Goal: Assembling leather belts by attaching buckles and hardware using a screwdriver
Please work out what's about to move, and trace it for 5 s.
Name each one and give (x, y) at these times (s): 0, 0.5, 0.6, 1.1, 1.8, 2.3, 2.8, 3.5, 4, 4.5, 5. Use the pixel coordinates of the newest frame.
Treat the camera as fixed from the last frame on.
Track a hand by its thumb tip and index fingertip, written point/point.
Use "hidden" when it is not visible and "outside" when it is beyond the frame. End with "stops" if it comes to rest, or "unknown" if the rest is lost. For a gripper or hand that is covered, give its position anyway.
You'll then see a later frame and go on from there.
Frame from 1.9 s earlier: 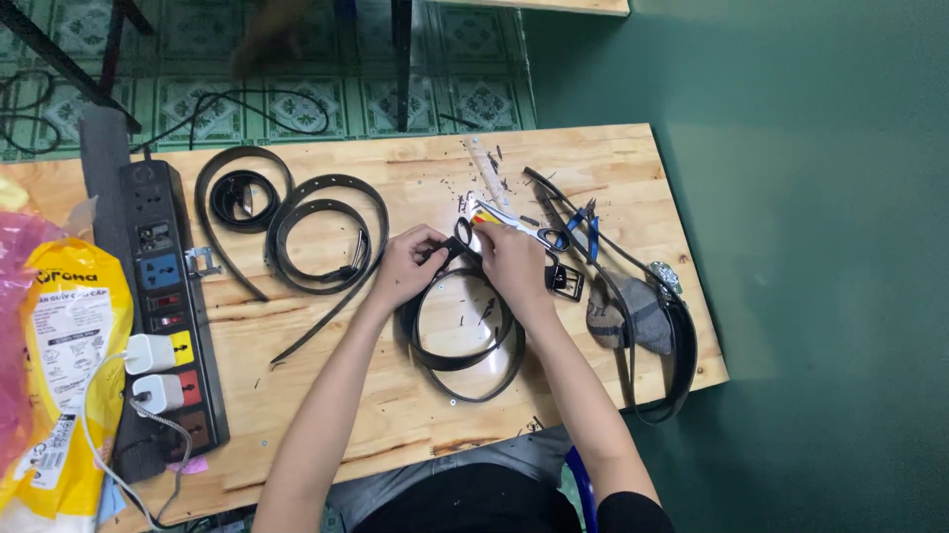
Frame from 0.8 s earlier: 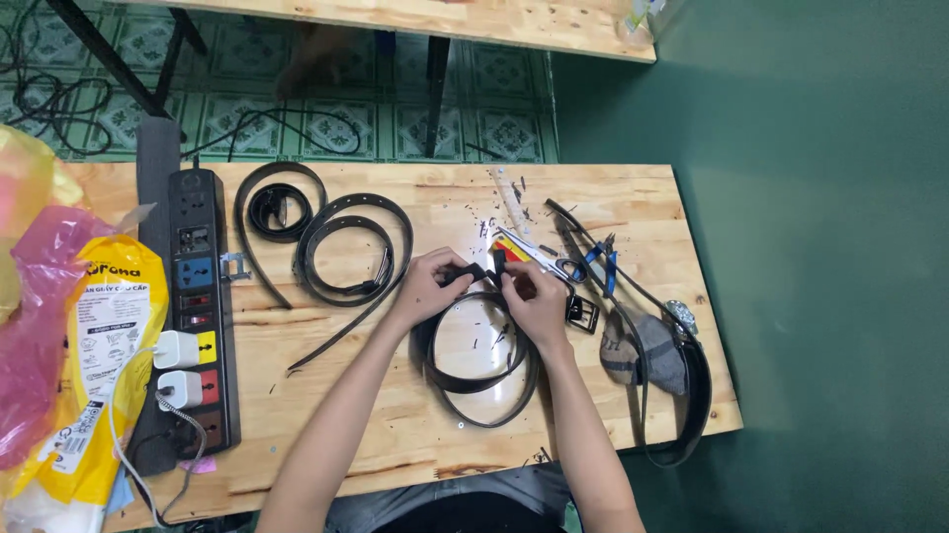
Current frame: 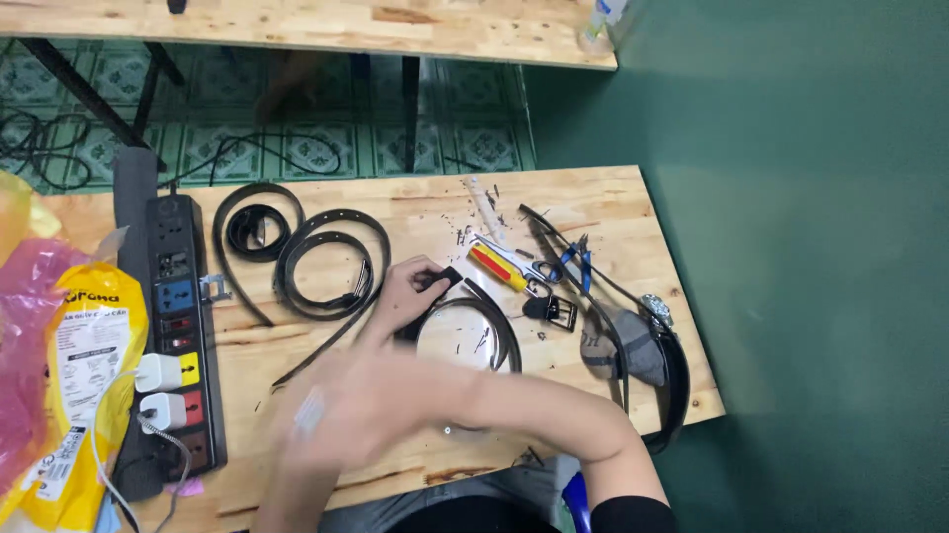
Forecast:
black leather belt strap: (504, 341) (453, 390) (454, 387) (454, 388) (451, 388) (449, 389) (451, 388) (449, 387) (443, 379) stops
small black leather keeper loop: hidden hidden hidden (473, 257) (454, 279) (454, 282) (495, 256) (460, 277) (472, 278) stops
left hand: (437, 295)/(445, 280) (447, 281)/(445, 281) (446, 280)/(443, 280) (442, 277)/(443, 270) (451, 292)/(447, 276) (450, 294)/(441, 269) (441, 293)/(442, 267) (448, 291)/(450, 270) (436, 269)/(439, 256) stops
right hand: (312, 434)/(300, 422) (291, 520)/(291, 507) (301, 505)/(288, 493) (475, 262)/(474, 259) (460, 276)/(457, 268) (452, 286)/(457, 270) (490, 259)/(493, 247) (464, 279)/(467, 265) (562, 303)/(566, 296) (551, 329)/(560, 306) (545, 327)/(554, 312)

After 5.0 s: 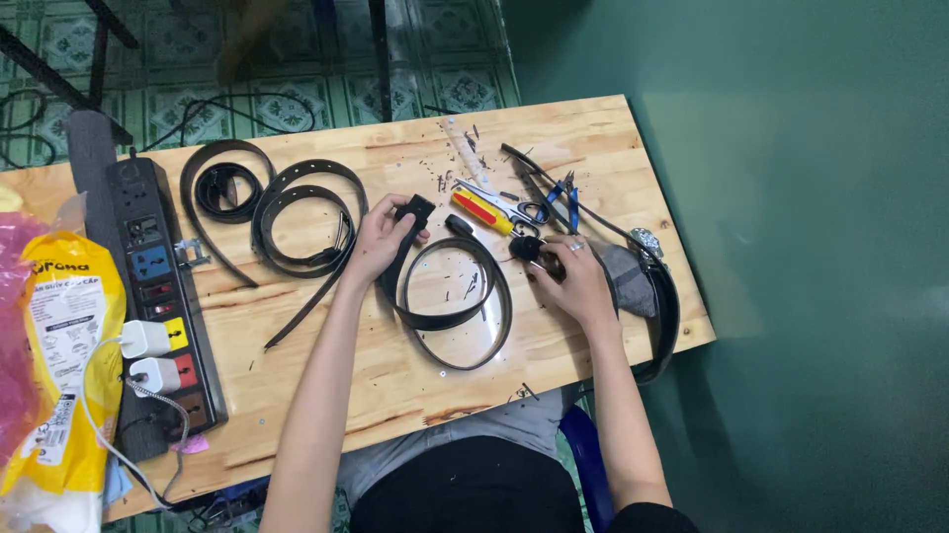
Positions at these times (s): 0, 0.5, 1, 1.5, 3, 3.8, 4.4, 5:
metal belt buckle with black tab: (535, 253) (529, 248) (530, 251) (548, 210) (484, 220) (488, 220) (467, 204) (461, 212)
right hand: (533, 267)/(542, 251) (526, 264)/(540, 253) (540, 264)/(545, 258) (546, 224)/(549, 225) (468, 213)/(480, 217) (465, 210)/(475, 207) (477, 211)/(467, 197) (471, 212)/(461, 200)

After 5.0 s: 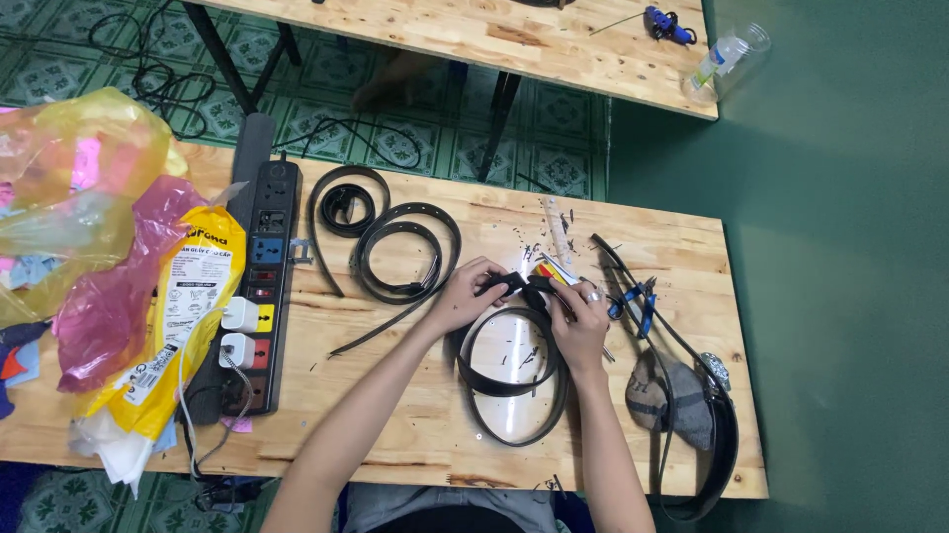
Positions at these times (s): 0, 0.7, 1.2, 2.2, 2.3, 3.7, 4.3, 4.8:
metal belt buckle with black tab: (546, 289) (542, 294) (542, 295) (549, 295) (547, 292) (521, 300) (523, 300) (530, 294)
left hand: (506, 286)/(508, 277) (504, 288)/(507, 279) (505, 288)/(508, 280) (504, 288)/(507, 279) (504, 288)/(508, 279) (520, 327)/(524, 279) (518, 311)/(516, 303) (513, 297)/(511, 297)
right hand: (556, 292)/(551, 280) (558, 289)/(557, 281) (560, 290)/(558, 281) (564, 290)/(556, 281) (562, 290)/(553, 284) (533, 302)/(529, 293) (536, 302)/(526, 297) (539, 305)/(556, 276)

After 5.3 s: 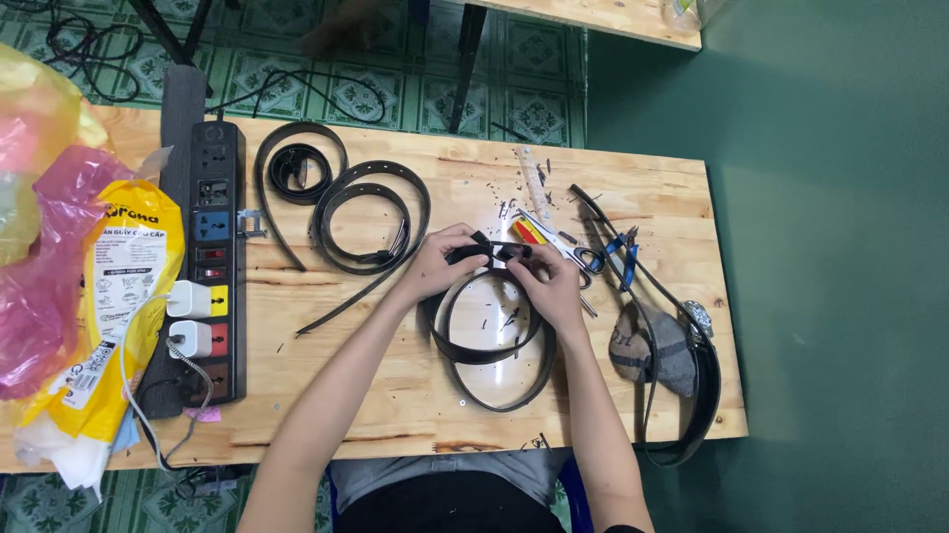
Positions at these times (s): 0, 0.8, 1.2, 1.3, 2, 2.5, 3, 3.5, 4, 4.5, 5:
metal belt buckle with black tab: (503, 253) (502, 252) (498, 254) (501, 253) (501, 253) (507, 254) (527, 245) (526, 241) (528, 243) (521, 249) (517, 248)
left hand: (487, 259)/(486, 258) (483, 249)/(482, 250) (482, 255)/(482, 254) (483, 257)/(482, 255) (482, 255)/(483, 252) (483, 256)/(483, 254) (473, 254)/(483, 237) (478, 254)/(483, 233) (479, 255)/(480, 241) stops
right hand: (507, 266)/(513, 251) (511, 263)/(530, 231) (509, 260)/(530, 242) (511, 259)/(530, 240) (516, 258)/(535, 241) (510, 266)/(528, 236) (536, 251)/(547, 240) (537, 247)/(549, 236) (532, 250)/(544, 240) (527, 249)/(535, 242) (518, 255)/(530, 242)

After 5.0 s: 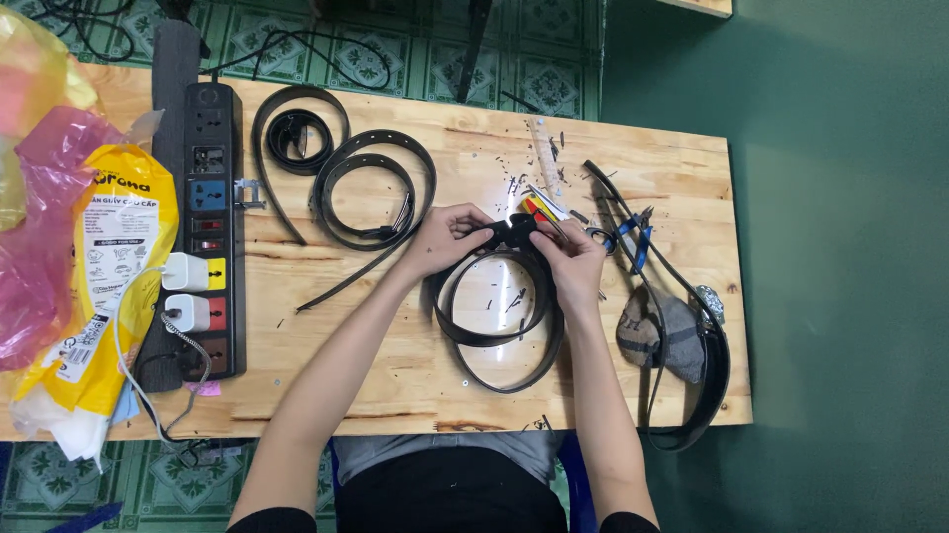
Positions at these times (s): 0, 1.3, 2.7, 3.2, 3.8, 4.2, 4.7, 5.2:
black leather belt strap: (482, 339) (480, 351) (473, 355) stops
left hand: (490, 234)/(493, 222) (496, 248)/(499, 228) (491, 243)/(500, 222) (488, 240)/(488, 202) (486, 236)/(490, 218) stops
right hand: (527, 234)/(540, 221) (514, 236)/(527, 226) (521, 246)/(537, 213) (608, 216)/(612, 207) (622, 250)/(627, 241) (596, 270)/(594, 255) (587, 265)/(580, 258) (590, 248)/(588, 239)

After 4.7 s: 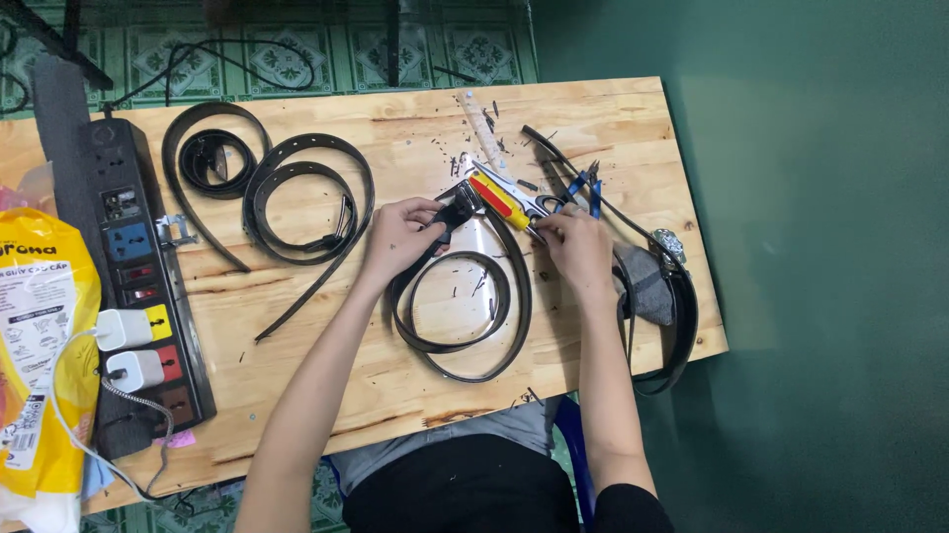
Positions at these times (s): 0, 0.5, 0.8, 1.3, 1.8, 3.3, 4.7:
black leather belt strap: (442, 345) (444, 346) (445, 346) (446, 350) (445, 351) (446, 356) (417, 454)
metal belt buckle with black tab: (463, 200) (464, 198) (464, 200) (461, 201) (457, 202) (452, 213) (448, 237)
left hand: (438, 228)/(444, 209) (438, 227)/(443, 207) (438, 225)/(440, 206) (438, 231)/(440, 207) (440, 234)/(442, 208) (440, 238)/(448, 224) (329, 174)/(332, 134)
right hand: (545, 234)/(536, 228) (542, 217)/(538, 209) (490, 214)/(485, 203) (452, 230)/(450, 219) (447, 231)/(448, 224) (451, 246)/(456, 239) (511, 178)/(526, 186)

